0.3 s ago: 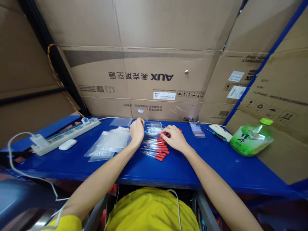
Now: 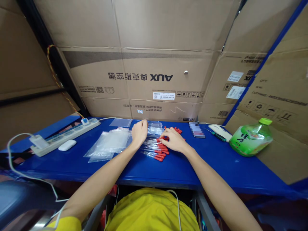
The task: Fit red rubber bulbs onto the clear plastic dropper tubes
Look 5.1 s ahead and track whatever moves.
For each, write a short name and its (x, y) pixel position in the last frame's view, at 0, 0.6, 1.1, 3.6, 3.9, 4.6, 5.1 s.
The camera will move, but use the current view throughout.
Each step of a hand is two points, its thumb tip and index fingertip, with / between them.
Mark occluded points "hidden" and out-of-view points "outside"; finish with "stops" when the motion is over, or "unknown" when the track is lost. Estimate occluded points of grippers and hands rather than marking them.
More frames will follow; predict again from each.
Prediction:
left hand: (145, 122)/(148, 129) (152, 135)/(154, 135) (152, 136)/(154, 135) (150, 138)/(152, 138) (150, 138)/(152, 138) (150, 138)/(152, 138) (152, 138)/(155, 139)
right hand: (161, 140)/(161, 140) (198, 124)/(194, 124) (201, 129)/(198, 128) unknown

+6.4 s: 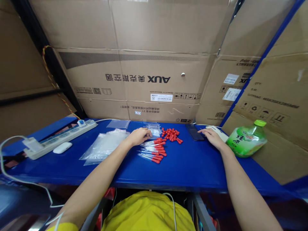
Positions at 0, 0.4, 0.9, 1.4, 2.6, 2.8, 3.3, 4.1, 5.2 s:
right hand: (203, 132)/(197, 133) (200, 132)/(195, 133) (201, 133)/(196, 135) (202, 134)/(198, 137) (202, 125)/(197, 126) (184, 123)/(181, 123) (161, 130)/(159, 132) (160, 135)/(160, 136) (167, 129)/(167, 130)

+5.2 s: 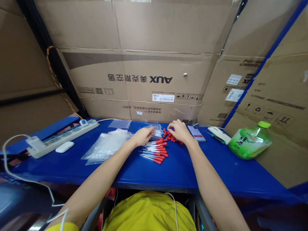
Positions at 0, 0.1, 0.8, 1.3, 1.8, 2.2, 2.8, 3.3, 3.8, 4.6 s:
red rubber bulb: hidden hidden (169, 133) (170, 132) (171, 131) (160, 127) (160, 128) (159, 128) (159, 129) (159, 127)
left hand: (153, 134)/(154, 135) (153, 131)/(154, 133) (158, 132)/(157, 135) (158, 133)/(157, 135) (159, 133)/(157, 136) (158, 129)/(159, 130) (156, 126)/(158, 128) (157, 127)/(158, 131) (156, 129)/(156, 134) (156, 127)/(156, 131)
right hand: (169, 129)/(168, 131) (172, 129)/(171, 129) (170, 135)/(170, 134) (171, 136)/(170, 134) (172, 134)/(172, 133) (161, 126)/(160, 126) (158, 128)/(159, 126) (157, 129)/(157, 127) (157, 130)/(156, 129) (158, 127)/(158, 126)

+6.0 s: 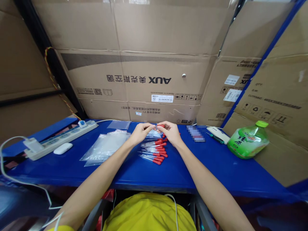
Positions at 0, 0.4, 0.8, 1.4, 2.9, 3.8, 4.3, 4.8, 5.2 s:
red rubber bulb: (158, 127) (158, 130) (160, 127) (161, 128) (158, 127) (153, 129) stops
clear plastic dropper tube: (153, 128) (153, 129) (153, 127) (154, 128) (151, 125) (147, 128) stops
left hand: (156, 126)/(156, 131) (155, 128)/(156, 132) (157, 127)/(157, 129) (155, 127)/(156, 131) (141, 117)/(145, 123) (136, 116)/(136, 125) (136, 117)/(137, 126) (136, 116)/(138, 126) (139, 117)/(139, 127)
right hand: (157, 127)/(158, 126) (156, 130)/(156, 129) (158, 127)/(159, 125) (159, 127)/(159, 127) (156, 128)/(155, 127) (151, 132)/(152, 131) (151, 133)/(151, 134) (151, 131)/(151, 131) (152, 132)/(151, 129)

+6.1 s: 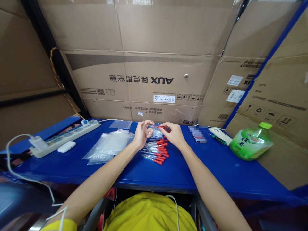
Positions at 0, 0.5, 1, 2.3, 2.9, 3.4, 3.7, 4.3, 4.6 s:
red rubber bulb: (161, 127) (161, 139) stops
clear plastic dropper tube: (154, 126) (153, 141) stops
red rubber bulb: hidden hidden hidden (176, 136) (175, 130) (160, 126) (160, 125) (161, 127) (161, 128)
left hand: (146, 122)/(150, 125) (152, 138)/(154, 138) (152, 137)/(152, 138) (153, 129)/(156, 129) (156, 128)/(154, 133) (157, 128)/(158, 130) (157, 127)/(159, 129) (158, 128)/(160, 128) (159, 129)/(161, 130)
right hand: (161, 129)/(159, 128) (162, 138)/(161, 137) (163, 137)/(164, 140) (176, 139)/(178, 136) (175, 129)/(174, 126) (160, 129)/(158, 127) stops

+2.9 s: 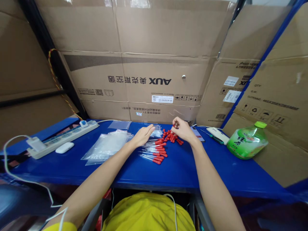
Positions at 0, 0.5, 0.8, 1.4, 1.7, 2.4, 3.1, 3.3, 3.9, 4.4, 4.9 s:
red rubber bulb: (173, 130) (159, 126) (159, 125) (159, 127) (159, 128) (161, 127) (162, 124) (162, 125) (161, 127) stops
left hand: (155, 128)/(152, 133) (155, 128)/(156, 130) (155, 127)/(157, 129) (156, 128)/(159, 128) (157, 129)/(159, 130) (154, 126)/(154, 132) (153, 125)/(154, 130) (153, 125)/(154, 130) stops
right hand: (174, 129)/(172, 126) (159, 129)/(157, 127) (158, 127)/(157, 126) (158, 128)/(157, 127) (158, 128)/(157, 127) (159, 128)/(158, 128) (162, 124)/(161, 124) (161, 125)/(162, 125) (160, 126)/(161, 127) (160, 127)/(160, 127) (159, 129)/(159, 128)

